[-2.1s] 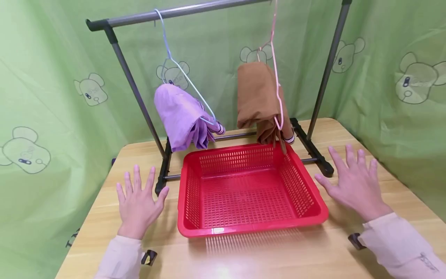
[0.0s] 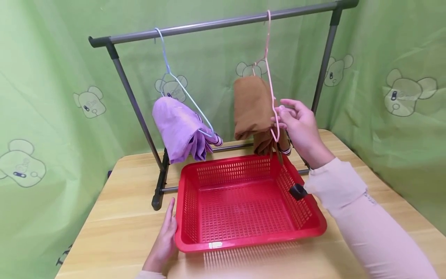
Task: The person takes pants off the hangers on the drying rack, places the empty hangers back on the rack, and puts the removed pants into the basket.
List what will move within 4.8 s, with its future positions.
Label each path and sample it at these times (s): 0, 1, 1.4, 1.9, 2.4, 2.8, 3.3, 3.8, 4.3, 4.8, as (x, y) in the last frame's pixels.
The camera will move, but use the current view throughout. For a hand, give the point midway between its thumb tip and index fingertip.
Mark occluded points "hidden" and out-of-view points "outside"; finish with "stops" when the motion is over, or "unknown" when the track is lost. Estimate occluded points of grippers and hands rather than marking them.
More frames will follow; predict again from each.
pink wire hanger: (268, 64) (268, 65) (268, 64) (269, 63) (271, 57) (272, 55) (276, 53) (279, 51) (280, 54) (278, 59)
brown folded pants: (256, 112) (256, 113) (256, 114) (258, 114) (259, 110) (260, 110) (263, 108) (265, 108) (266, 109) (265, 116)
right hand: (289, 105) (281, 101) (283, 99) (286, 97) (288, 94) (291, 94) (296, 94) (299, 95) (303, 98) (304, 104)

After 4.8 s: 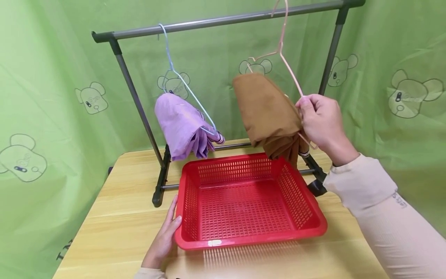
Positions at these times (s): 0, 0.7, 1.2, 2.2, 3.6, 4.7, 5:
pink wire hanger: (283, 57) (281, 64) (283, 68) (277, 71) stops
brown folded pants: (268, 115) (269, 120) (270, 124) (267, 125) stops
left hand: (189, 203) (191, 202) (189, 185) (238, 162) (261, 132) (267, 131) (268, 130)
right hand: (308, 103) (310, 109) (313, 111) (308, 114) stops

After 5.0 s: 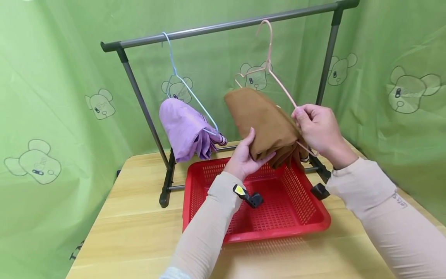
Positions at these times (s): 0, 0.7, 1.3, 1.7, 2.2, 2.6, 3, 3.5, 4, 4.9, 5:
pink wire hanger: (272, 74) (272, 75) (267, 77) (268, 78) (273, 78) (274, 80) (279, 80) (283, 78) (280, 85) (278, 91) (278, 93)
left hand: (268, 130) (260, 120) (264, 128) (264, 129) (264, 128) (264, 128) (265, 127) (263, 127) stops
right hand: (303, 114) (304, 115) (302, 117) (302, 118) (305, 115) (303, 115) (305, 121) (310, 127) (311, 131) (311, 136) (311, 136)

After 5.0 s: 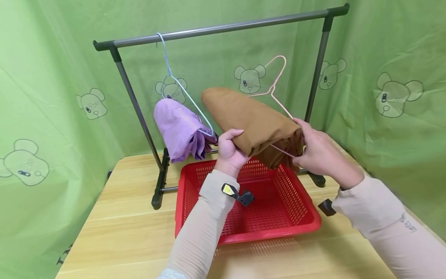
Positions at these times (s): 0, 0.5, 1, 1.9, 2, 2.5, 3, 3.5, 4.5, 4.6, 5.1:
pink wire hanger: (272, 95) (271, 98) (272, 100) (271, 103) (271, 103) (271, 105) (281, 107) (285, 106) stops
brown folded pants: (254, 124) (252, 122) (252, 121) (247, 118) (247, 118) (247, 120) (248, 119) (249, 125) (257, 132) (258, 132) (262, 137)
right hand: (303, 138) (304, 141) (305, 142) (305, 149) (304, 148) (306, 145) (311, 145) (313, 144) (319, 135) stops

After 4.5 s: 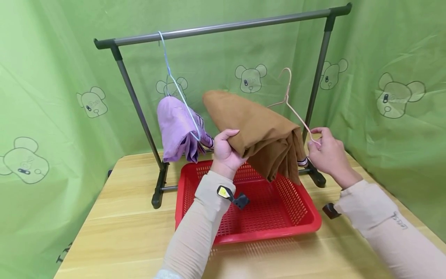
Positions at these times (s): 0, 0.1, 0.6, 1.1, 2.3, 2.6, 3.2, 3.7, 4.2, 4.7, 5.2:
brown folded pants: (258, 132) (259, 132) (263, 137) (267, 140) (276, 150) (280, 150) (284, 158) (284, 162) (276, 166) (268, 171) (263, 176)
left hand: (252, 126) (253, 126) (255, 129) (258, 132) (266, 140) (266, 141) (271, 147) (272, 151) (265, 157) (257, 160) (250, 164)
right hand: (320, 135) (320, 135) (321, 135) (321, 133) (326, 130) (327, 130) stops

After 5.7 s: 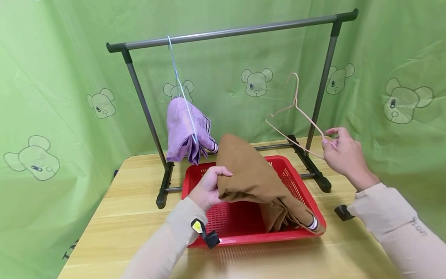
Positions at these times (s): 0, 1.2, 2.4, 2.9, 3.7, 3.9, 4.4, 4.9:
pink wire hanger: (296, 108) (296, 107) (296, 109) (291, 110) (290, 104) (292, 102) stops
brown folded pants: (261, 182) (247, 193) (240, 199) (240, 201) (246, 203) (247, 202) (250, 203) (252, 204)
left hand: (246, 171) (230, 187) (224, 194) (212, 181) (257, 201) (259, 203) (257, 207) (255, 213)

